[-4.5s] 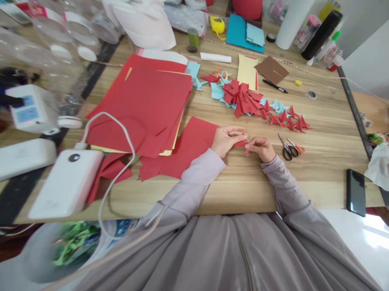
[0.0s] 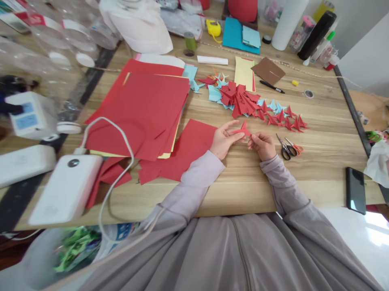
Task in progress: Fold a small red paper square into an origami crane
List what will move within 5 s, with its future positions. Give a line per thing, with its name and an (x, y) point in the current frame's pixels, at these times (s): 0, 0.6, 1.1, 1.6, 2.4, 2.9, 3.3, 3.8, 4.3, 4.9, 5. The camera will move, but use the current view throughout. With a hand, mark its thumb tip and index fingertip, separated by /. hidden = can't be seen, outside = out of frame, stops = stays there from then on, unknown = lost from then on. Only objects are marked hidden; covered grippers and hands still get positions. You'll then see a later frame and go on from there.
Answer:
small red origami crane: (243, 130) (236, 129) (234, 128) (235, 128) (233, 127) (237, 129) (240, 132) stops
left hand: (246, 134)/(240, 121) (244, 130)/(237, 127) (241, 129)/(234, 127) (242, 130)/(234, 127) (241, 129)/(232, 127) (244, 132)/(237, 128) (248, 136)/(242, 133) stops
right hand: (252, 135)/(250, 139) (249, 135)/(248, 141) (254, 132)/(252, 146) (246, 140)/(248, 137) (249, 139)/(251, 136) (245, 140)/(245, 138) (248, 137)/(250, 138) (249, 136)/(251, 137) (244, 141)/(248, 138) (247, 138)/(249, 141) (247, 139)/(249, 141)

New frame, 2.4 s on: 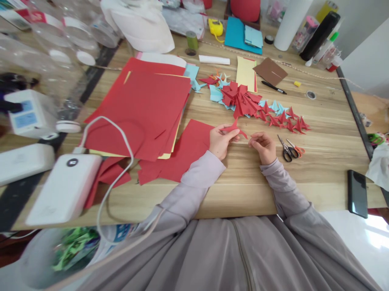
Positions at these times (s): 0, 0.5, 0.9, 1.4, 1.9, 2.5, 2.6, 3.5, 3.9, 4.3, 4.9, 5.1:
small red origami crane: (235, 128) (238, 130) (241, 133) (242, 134) (241, 133) (242, 134) (242, 134) (244, 137) (241, 138) stops
left hand: (242, 130)/(234, 128) (246, 133)/(238, 129) (249, 137)/(243, 134) (250, 138)/(244, 134) (249, 137)/(243, 135) (250, 139)/(244, 136) (251, 139)/(244, 136) (246, 138)/(249, 137) (247, 139)/(245, 130) (248, 140)/(246, 138) stops
right hand: (250, 140)/(252, 138) (246, 142)/(246, 139) (250, 138)/(251, 139) (250, 138)/(252, 139) (246, 142)/(249, 139) (248, 140)/(250, 142) (248, 140)/(250, 143) (257, 133)/(254, 142) (253, 138)/(252, 142) (254, 138)/(251, 143) (250, 140)/(249, 144) (249, 139)/(248, 142)

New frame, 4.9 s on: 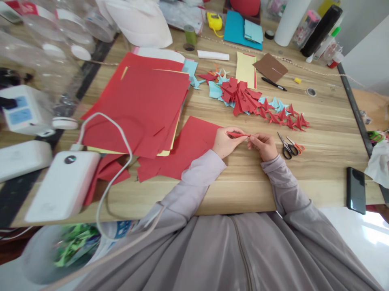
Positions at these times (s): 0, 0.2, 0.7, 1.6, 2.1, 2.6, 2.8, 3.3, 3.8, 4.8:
left hand: (249, 136)/(246, 135) (248, 136)/(245, 135) (247, 137)/(245, 136) (247, 136)/(245, 136) (250, 137)/(247, 137) (246, 132)/(241, 130) (245, 131)/(240, 129) (240, 123)/(246, 128) (246, 129)/(246, 133) (247, 143)/(243, 135)
right hand: (250, 137)/(249, 141) (249, 136)/(248, 139) (249, 138)/(248, 133) (248, 140)/(248, 134) (251, 137)/(247, 139) (251, 136)/(250, 138) (252, 135)/(251, 133) (251, 136)/(252, 127) (246, 141)/(244, 136) (246, 142)/(248, 139)

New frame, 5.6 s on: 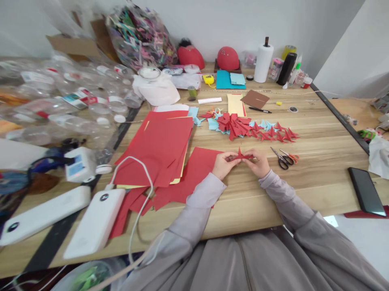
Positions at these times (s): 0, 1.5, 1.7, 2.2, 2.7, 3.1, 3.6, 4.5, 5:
left hand: (243, 161)/(239, 158) (241, 157)/(239, 155) (240, 157)/(238, 155) (239, 156)/(239, 155) (236, 154)/(240, 152) (240, 154)/(239, 152) (236, 154)/(239, 152) (243, 152)/(241, 150) (244, 159)/(240, 153)

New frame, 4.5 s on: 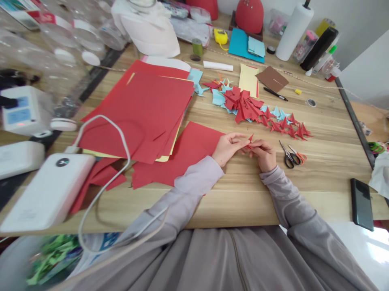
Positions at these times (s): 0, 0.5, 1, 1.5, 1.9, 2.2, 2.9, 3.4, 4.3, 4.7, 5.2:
left hand: (252, 142)/(248, 138) (251, 150)/(246, 142) (250, 148)/(247, 142) (251, 149)/(246, 143) (250, 146)/(246, 139) (250, 146)/(246, 137) (247, 144)/(244, 137) (246, 142)/(244, 135) (252, 144)/(245, 134) (250, 143)/(244, 134) (248, 139)/(245, 133)
right hand: (250, 147)/(251, 147) (248, 148)/(252, 147) (249, 148)/(251, 147) (251, 146)/(255, 143) (250, 145)/(256, 138) (248, 144)/(250, 147) stops

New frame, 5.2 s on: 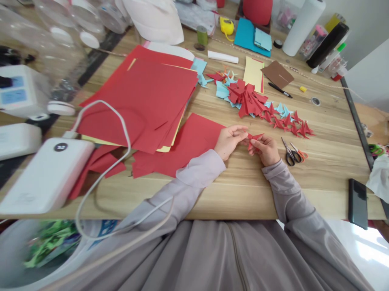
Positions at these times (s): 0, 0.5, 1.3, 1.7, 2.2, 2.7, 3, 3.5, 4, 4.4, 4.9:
left hand: (251, 134)/(248, 129) (251, 135)/(244, 126) (243, 124)/(241, 124) (246, 130)/(242, 127) (247, 135)/(245, 125) (247, 133)/(245, 127) (243, 127)/(242, 124) (250, 134)/(245, 127) (242, 125)/(242, 123) (245, 129)/(242, 126) (245, 133)/(244, 124)

